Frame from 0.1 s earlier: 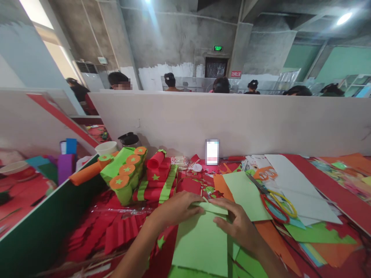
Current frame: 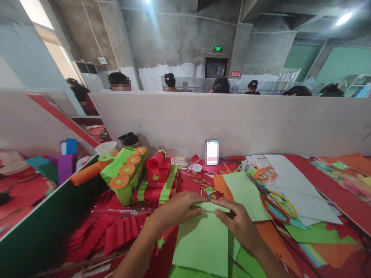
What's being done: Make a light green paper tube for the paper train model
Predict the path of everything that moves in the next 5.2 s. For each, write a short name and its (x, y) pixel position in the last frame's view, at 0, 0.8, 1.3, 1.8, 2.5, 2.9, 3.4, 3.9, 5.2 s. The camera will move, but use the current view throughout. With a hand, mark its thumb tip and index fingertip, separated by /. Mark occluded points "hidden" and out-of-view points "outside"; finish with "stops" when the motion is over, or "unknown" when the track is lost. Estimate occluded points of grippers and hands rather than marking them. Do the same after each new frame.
light green paper sheet: (203, 240) (208, 222) (207, 214) (210, 218) (208, 216) (209, 218) (209, 211) (204, 205) (204, 210)
left hand: (207, 214)/(211, 205) (205, 202)/(207, 199) (201, 195)/(203, 197) (202, 194)/(206, 195) (199, 190)/(204, 193) (198, 191)/(205, 184) (199, 189)/(203, 185) (197, 187)/(200, 181) (198, 190)/(201, 182)
right hand: (215, 213)/(210, 202) (212, 198)/(208, 193) (206, 193)/(204, 188) (208, 195)/(202, 188) (212, 190)/(205, 186) (217, 191)/(208, 187) (214, 188)/(207, 187) (211, 186)/(207, 180) (206, 189)/(202, 184)

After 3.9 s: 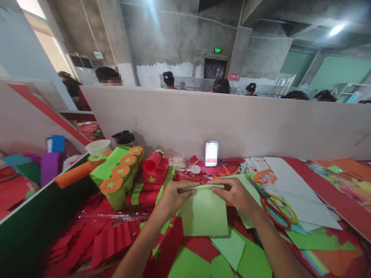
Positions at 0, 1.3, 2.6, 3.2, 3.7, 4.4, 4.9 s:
light green paper sheet: (205, 211) (204, 217) (207, 202) (205, 198) (207, 193) (203, 187) (205, 189)
left hand: (197, 191)/(201, 184) (198, 194)/(202, 186) (199, 190)/(200, 188) (201, 196)/(201, 199) (205, 198)/(204, 204) (202, 194)/(200, 192) (204, 198)/(204, 193)
right hand: (212, 190)/(207, 183) (207, 193)/(203, 188) (213, 190)/(209, 184) (211, 193)/(207, 182) (211, 196)/(206, 185) (213, 187)/(214, 189) (211, 191)/(211, 193)

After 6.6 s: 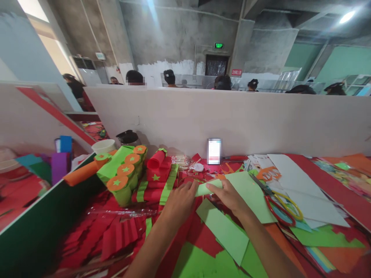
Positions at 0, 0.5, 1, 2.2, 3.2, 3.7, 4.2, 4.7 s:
light green paper sheet: (208, 188) (211, 176) (207, 176) (204, 175) stops
left hand: (190, 196)/(197, 190) (192, 176)/(191, 174) (193, 178)/(188, 187) (192, 176)/(192, 180) (188, 175)/(188, 179) (189, 175)/(188, 180) (188, 175)/(183, 184) (191, 176)/(189, 179)

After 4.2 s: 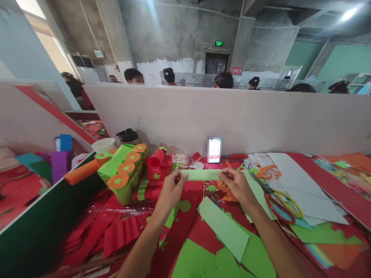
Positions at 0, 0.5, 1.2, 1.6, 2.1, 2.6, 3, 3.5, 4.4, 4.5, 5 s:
light green paper sheet: (202, 175) (202, 174) (206, 175) (206, 175) (206, 175) (205, 175) (206, 175) (205, 176) (208, 175) (208, 178) (204, 203)
left hand: (189, 174)/(184, 182) (191, 174)/(189, 177) (195, 177)/(196, 176) (194, 176)/(197, 174) (194, 175)/(194, 178) (195, 176)/(194, 176) (195, 178)/(194, 177) (192, 175)/(191, 177) (196, 179)/(191, 171) (202, 184)/(195, 168) (217, 217)/(210, 207)
right hand: (219, 175)/(220, 179) (217, 173)/(215, 176) (215, 174)/(215, 179) (214, 174)/(216, 179) (214, 174)/(214, 180) (214, 173)/(213, 180) (216, 173)/(217, 183) (216, 173)/(213, 182) (220, 177)/(222, 182) (219, 181)/(222, 186) (212, 210)/(215, 216)

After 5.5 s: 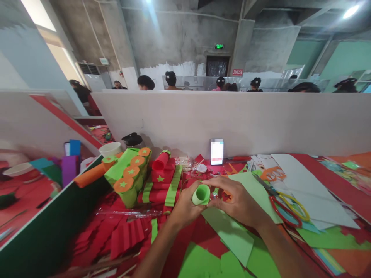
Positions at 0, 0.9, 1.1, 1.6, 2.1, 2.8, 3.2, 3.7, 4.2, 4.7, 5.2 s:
light green paper sheet: (201, 195) (201, 194) (202, 194) (202, 192) (198, 205) (198, 201) (194, 198) (190, 193) (185, 190) (176, 187) (184, 185)
left hand: (212, 202)/(204, 198) (212, 199)/(207, 194) (213, 200)/(208, 195) (217, 199)/(213, 188) (217, 197)/(212, 198) (205, 182)/(209, 189) (200, 179)/(202, 185) (189, 173)/(191, 182) (180, 174)/(185, 180) (174, 175)/(180, 180) (181, 175)/(180, 175)
right hand: (209, 205)/(203, 184) (211, 199)/(205, 190) (215, 193)/(207, 192) (215, 193)/(208, 180) (213, 189)/(206, 178) (204, 238)/(196, 182) (204, 219)/(197, 180) (205, 216)/(195, 189) (207, 205)/(198, 199) (199, 200)/(203, 205) (201, 190)/(207, 195)

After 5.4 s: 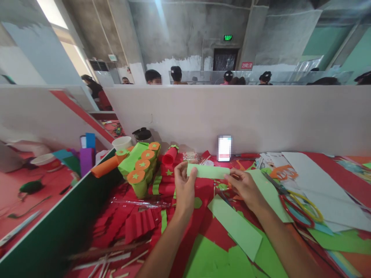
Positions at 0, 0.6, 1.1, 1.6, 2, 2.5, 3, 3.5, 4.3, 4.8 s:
light green paper sheet: (209, 171) (219, 171) (219, 171) (222, 172) (218, 176) (213, 173) (213, 173) (214, 175) (214, 178) (220, 174)
left hand: (196, 169)/(189, 165) (202, 173)/(201, 176) (203, 174)/(201, 176) (207, 175)/(204, 176) (206, 173)/(206, 175) (203, 172)/(203, 173) (204, 172)/(205, 174) (205, 175)/(206, 176) (205, 175)/(205, 177) (208, 177)/(203, 177)
right hand: (224, 176)/(229, 182) (237, 175)/(241, 179) (236, 175)/(235, 175) (235, 174)/(235, 175) (233, 181)/(233, 186) (234, 177)/(234, 177) (232, 178)/(239, 176) (232, 177)/(235, 174) (229, 181)/(228, 167) (235, 174)/(235, 166)

